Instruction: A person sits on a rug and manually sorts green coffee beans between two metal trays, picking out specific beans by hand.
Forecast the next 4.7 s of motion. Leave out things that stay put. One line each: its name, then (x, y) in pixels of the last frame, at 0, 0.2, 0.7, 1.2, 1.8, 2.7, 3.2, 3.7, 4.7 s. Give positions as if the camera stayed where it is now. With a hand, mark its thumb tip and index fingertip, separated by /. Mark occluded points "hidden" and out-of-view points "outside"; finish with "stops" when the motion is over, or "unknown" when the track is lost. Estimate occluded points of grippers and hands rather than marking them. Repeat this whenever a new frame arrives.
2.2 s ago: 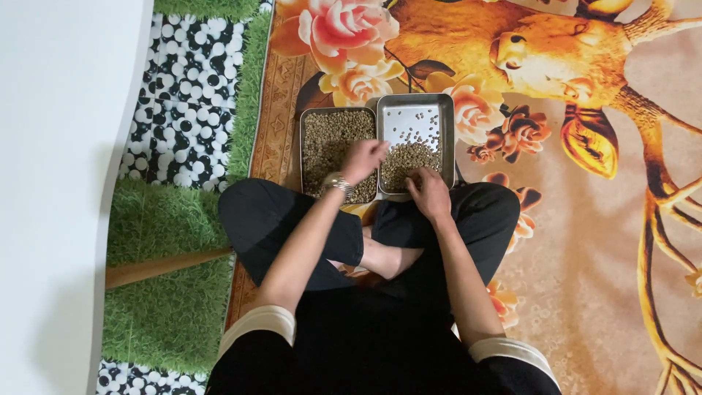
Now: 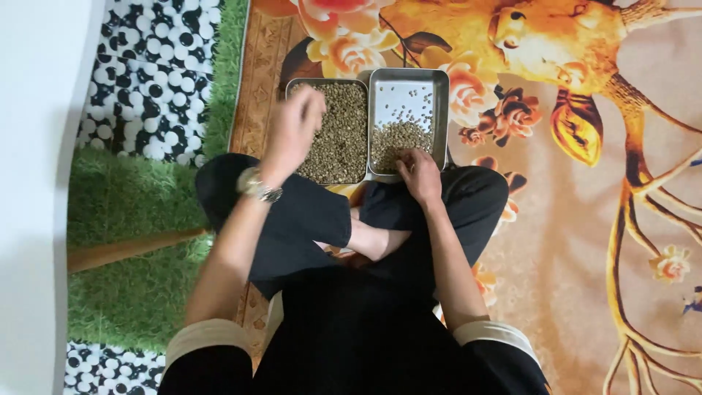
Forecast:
left hand: (317, 97)/(322, 113) (318, 138)/(316, 132) (323, 143)/(317, 141) (326, 142)/(326, 133) (342, 142)/(337, 142) (368, 120)/(399, 113) (343, 117)/(340, 88) (321, 129)/(320, 122) (317, 134)/(327, 123)
right hand: (397, 165)/(402, 157) (400, 167)/(404, 161) (402, 166)/(404, 162) (400, 167)/(404, 163) (401, 169)/(405, 164) (422, 195)/(423, 117) (450, 108)/(409, 96) (430, 141)/(421, 137) (428, 145)/(419, 139)

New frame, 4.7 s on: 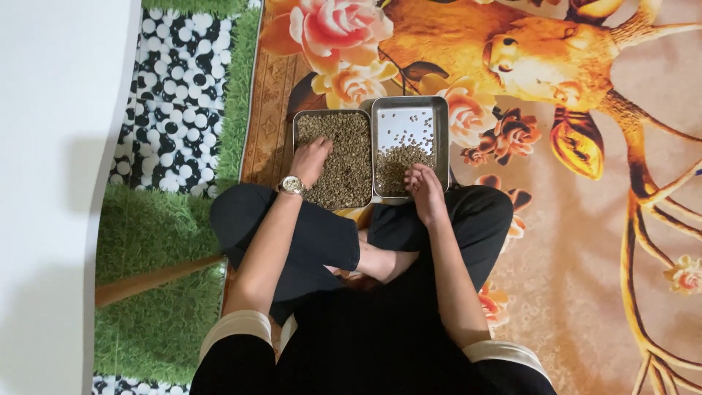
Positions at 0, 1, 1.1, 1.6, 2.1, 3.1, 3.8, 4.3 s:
left hand: (320, 162)/(328, 152) (333, 159)/(333, 146) (336, 159)/(338, 148) (350, 161)/(351, 144) (345, 148)/(346, 143) (359, 165)/(356, 158) (363, 193)/(358, 192) (362, 187)/(361, 190)
right hand: (424, 168)/(416, 163) (423, 169)/(415, 164) (421, 170)/(414, 165) (421, 169)/(414, 165) (388, 178)/(391, 169) (371, 166)/(369, 159) (367, 156)/(366, 151) (370, 165)/(368, 156)

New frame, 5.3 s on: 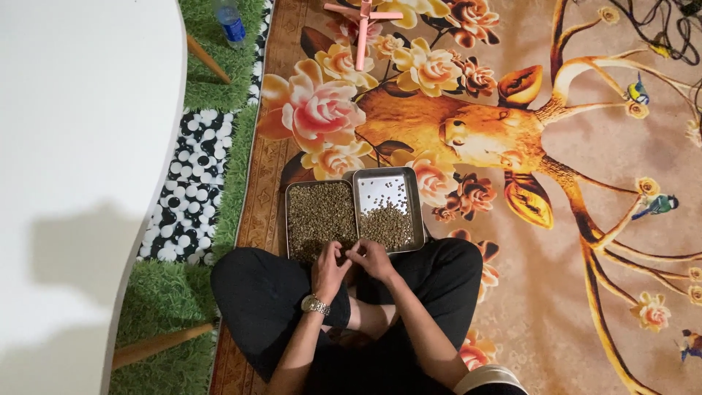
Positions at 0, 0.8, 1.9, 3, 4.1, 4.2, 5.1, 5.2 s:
left hand: (348, 260)/(339, 249) (342, 245)/(338, 249) (346, 255)/(344, 247) (333, 257)/(329, 255) (344, 246)/(344, 242) (346, 248)/(347, 243) (346, 254)/(347, 239) (347, 254)/(347, 239)
right hand: (348, 253)/(354, 254) (362, 244)/(362, 241) (346, 251)/(345, 253) (392, 230)/(396, 218) (374, 237)/(374, 237) (365, 240)/(366, 242) (369, 238)/(370, 238) (385, 231)/(382, 238)

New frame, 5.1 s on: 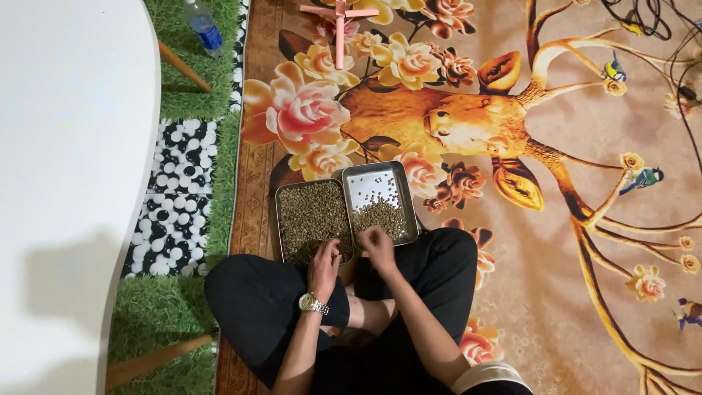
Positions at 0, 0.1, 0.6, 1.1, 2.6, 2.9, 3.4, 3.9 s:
left hand: (338, 256)/(338, 240) (339, 256)/(337, 241) (338, 260)/(337, 242) (331, 249)/(322, 245) (348, 249)/(340, 248) (347, 251)/(343, 248) (336, 247)/(326, 246) (334, 244)/(327, 247)
right hand: (359, 237)/(361, 237) (374, 229)/(373, 236) (340, 257)/(342, 257) (378, 231)/(383, 230) (367, 232)/(371, 225) (348, 246)/(348, 245) (369, 232)/(374, 231) (375, 232)/(375, 232)

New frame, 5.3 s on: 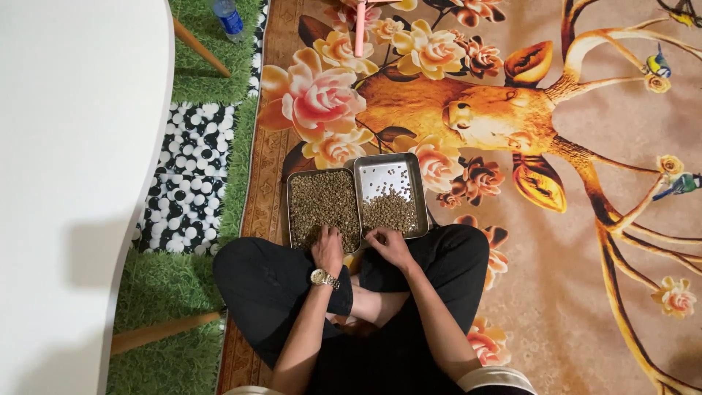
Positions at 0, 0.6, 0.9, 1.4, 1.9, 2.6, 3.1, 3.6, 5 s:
left hand: (345, 229)/(337, 233) (360, 234)/(356, 234) (357, 230)/(354, 231) (356, 232)/(352, 233) (356, 240)/(352, 239) (365, 248)/(353, 249) (343, 233)/(332, 235) (343, 243)/(335, 235) (341, 242)/(336, 241)
right hand: (369, 236)/(368, 238) (359, 231)/(357, 235) (358, 229)/(355, 234) (368, 220)/(372, 221) (360, 232)/(362, 232) (361, 245)/(362, 247) (382, 229)/(384, 226) (368, 244)/(370, 239) (354, 215)/(356, 212)

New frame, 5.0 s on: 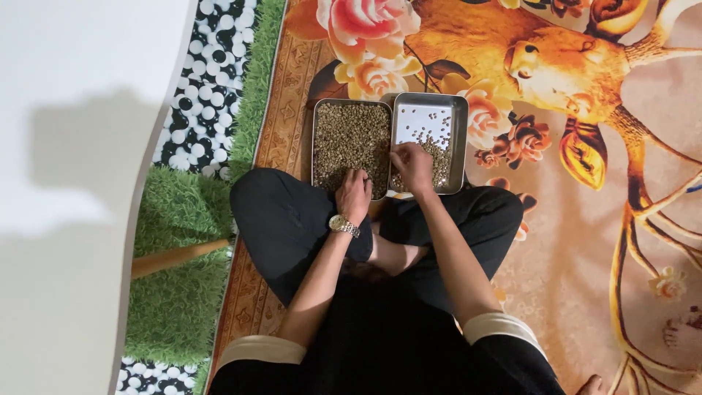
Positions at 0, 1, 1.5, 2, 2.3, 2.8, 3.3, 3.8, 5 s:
green coffee bean: hidden hidden hidden hidden hidden (346, 144) (372, 164) (414, 171) hidden
left hand: (369, 180)/(364, 178) (376, 189)/(368, 187) (376, 188)/(370, 188) (373, 140)/(372, 129) (370, 137)/(367, 133) (359, 143)/(360, 140) (367, 169)/(370, 169) (414, 173)/(414, 170) (361, 135)/(362, 133)
right hand: (391, 154)/(394, 151) (373, 156)/(373, 151) (392, 164)/(394, 161) (431, 176)/(436, 173) (424, 177)/(427, 173) (421, 179)/(422, 175) (379, 170)/(378, 161) (426, 174)/(433, 170) (430, 181)/(431, 179)

